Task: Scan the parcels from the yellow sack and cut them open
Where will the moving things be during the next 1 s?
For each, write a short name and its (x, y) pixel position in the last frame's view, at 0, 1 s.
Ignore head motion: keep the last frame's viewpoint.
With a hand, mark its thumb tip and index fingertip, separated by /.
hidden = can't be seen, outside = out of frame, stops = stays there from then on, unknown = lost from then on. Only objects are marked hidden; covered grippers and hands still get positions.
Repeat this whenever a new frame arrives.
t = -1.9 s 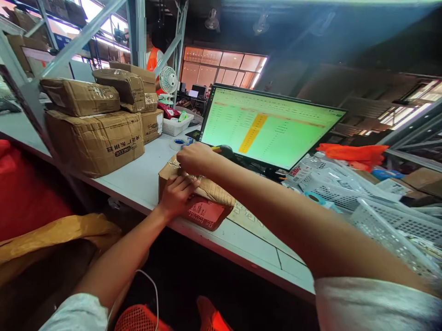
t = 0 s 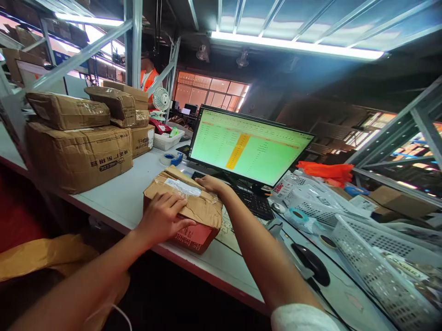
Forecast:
left hand: (191, 216)/(187, 202) (146, 216)/(149, 210)
right hand: (195, 178)/(198, 187) (211, 163)/(204, 159)

